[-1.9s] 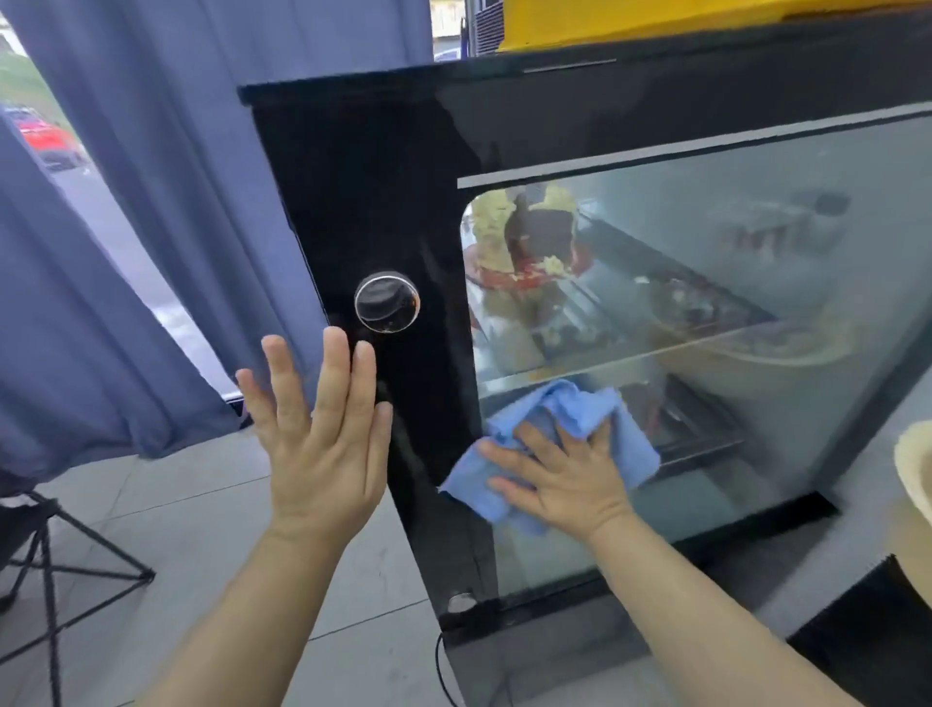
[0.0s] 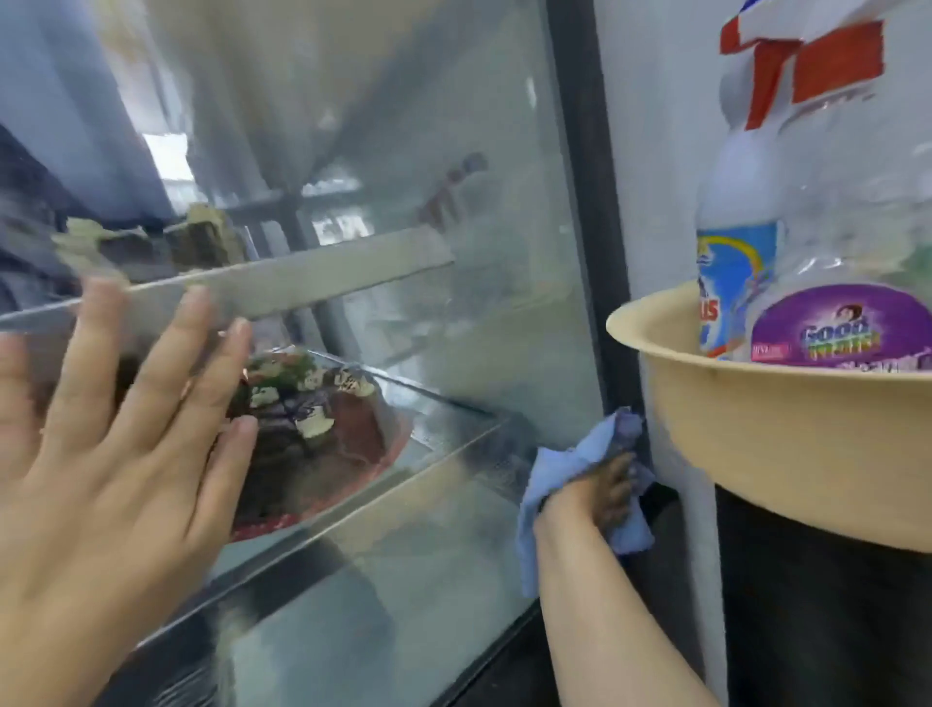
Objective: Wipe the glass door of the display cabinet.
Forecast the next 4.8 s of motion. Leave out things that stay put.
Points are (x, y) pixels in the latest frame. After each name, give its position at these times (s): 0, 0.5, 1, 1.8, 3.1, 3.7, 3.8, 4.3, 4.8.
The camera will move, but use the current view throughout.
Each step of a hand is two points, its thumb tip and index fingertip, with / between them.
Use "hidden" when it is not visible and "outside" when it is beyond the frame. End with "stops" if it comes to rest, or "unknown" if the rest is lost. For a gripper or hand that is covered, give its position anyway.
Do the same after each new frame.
blue cleaning cloth: hidden (445, 372) (327, 289) (209, 633) outside outside outside (568, 664) (615, 580)

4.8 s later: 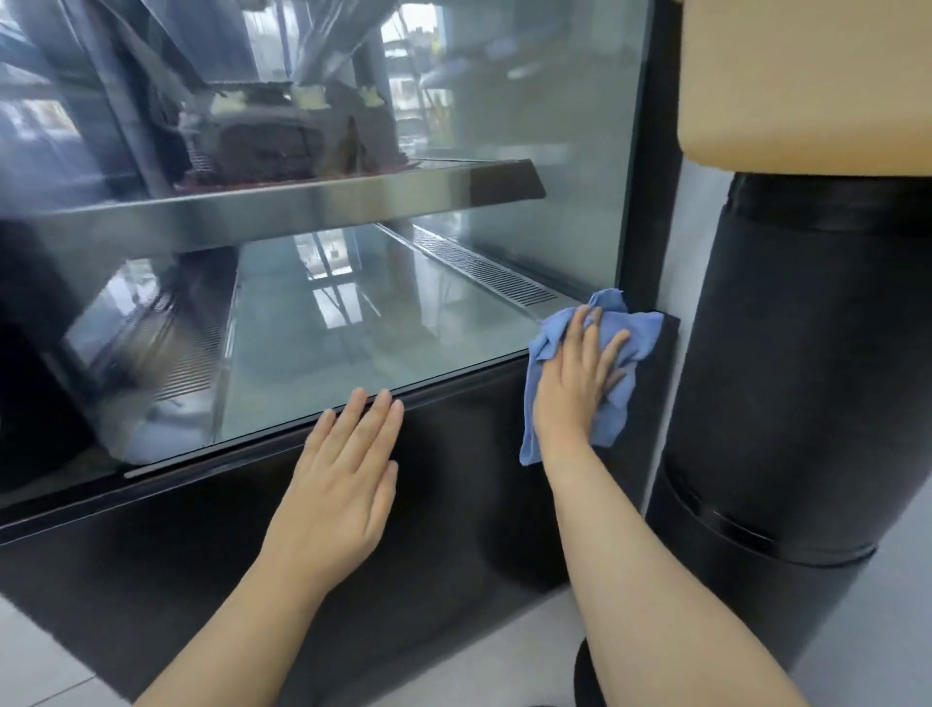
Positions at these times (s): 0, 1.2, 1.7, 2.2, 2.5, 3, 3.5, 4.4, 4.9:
blue cleaning cloth: (585, 372) outside outside (380, 259) (325, 102) outside (515, 213) (603, 32) (603, 157)
left hand: (392, 458)/(392, 404) outside outside (104, 270)/(57, 168) (104, 262)/(45, 163) outside outside outside outside
right hand: (560, 345)/(587, 307) outside outside (327, 325)/(268, 260) (220, 153)/(197, 23) outside (484, 110)/(576, 119) outside (603, 53)/(662, 63)

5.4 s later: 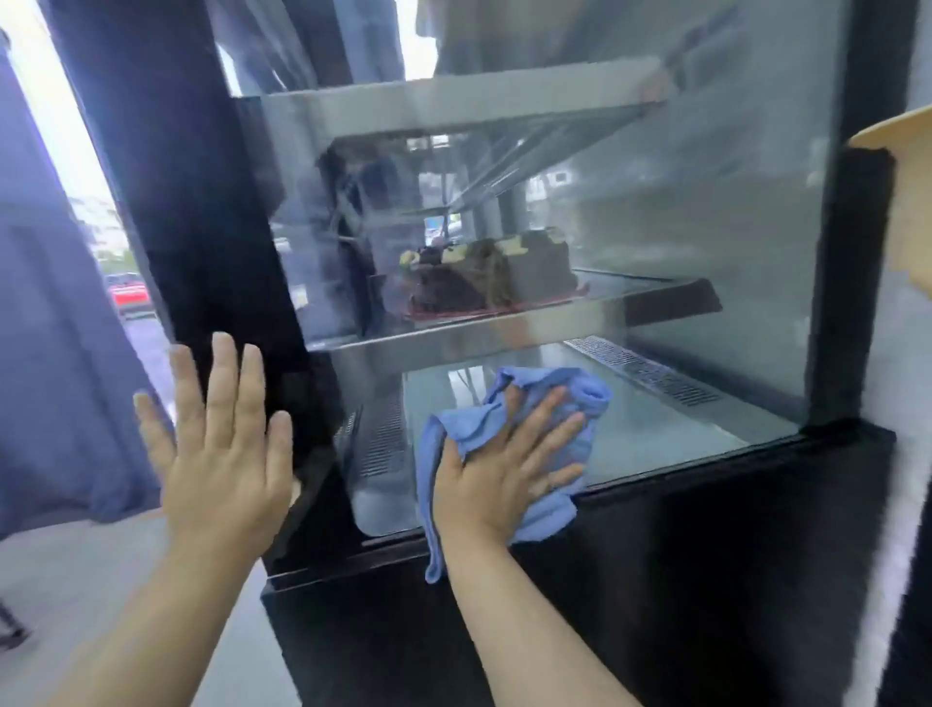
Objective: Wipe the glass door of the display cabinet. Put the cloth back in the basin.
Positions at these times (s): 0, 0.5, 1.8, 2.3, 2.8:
blue cleaning cloth: (507, 459) (482, 480) hidden outside outside
left hand: (268, 408)/(237, 343) (439, 517)/(432, 472) unknown
right hand: (447, 432)/(510, 380) (482, 495)/(497, 410) unknown

